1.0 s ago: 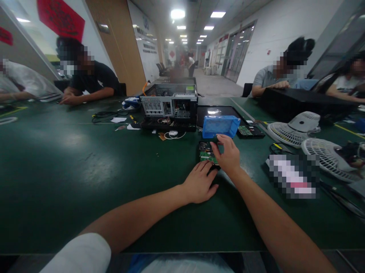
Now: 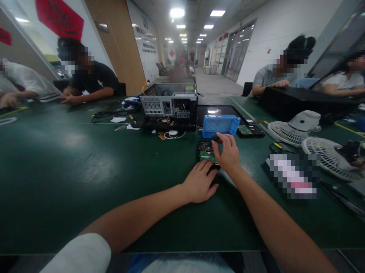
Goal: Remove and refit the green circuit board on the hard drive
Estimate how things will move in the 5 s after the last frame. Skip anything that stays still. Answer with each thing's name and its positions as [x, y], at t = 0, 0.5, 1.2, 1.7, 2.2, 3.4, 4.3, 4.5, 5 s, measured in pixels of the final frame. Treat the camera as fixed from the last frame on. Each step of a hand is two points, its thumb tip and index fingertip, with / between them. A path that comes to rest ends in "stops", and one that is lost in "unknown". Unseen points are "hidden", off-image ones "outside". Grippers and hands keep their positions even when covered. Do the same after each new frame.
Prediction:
left hand: [218, 186]/[219, 170] [218, 186]/[219, 170] [218, 186]/[218, 171] [218, 186]/[219, 171] [219, 187]/[220, 173] [217, 184]/[218, 169] [214, 180]/[216, 169] [201, 160]/[200, 157] [150, 152]/[152, 150]
right hand: [214, 143]/[216, 133] [215, 143]/[219, 134] [214, 143]/[219, 135] [214, 144]/[218, 134] [215, 142]/[220, 133] [222, 139]/[221, 134] [213, 143]/[218, 134] stops

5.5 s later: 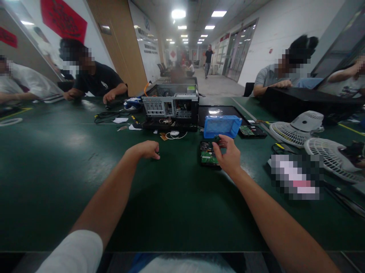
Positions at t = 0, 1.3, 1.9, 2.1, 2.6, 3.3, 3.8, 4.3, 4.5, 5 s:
tiny metal screw: [159, 158] [159, 155] [160, 154] [160, 153] [163, 147] hidden hidden hidden hidden hidden
left hand: [158, 157]/[157, 152] [157, 154]/[157, 153] [158, 153]/[157, 153] [158, 151]/[157, 151] [159, 150]/[162, 148] [199, 165]/[205, 158] stops

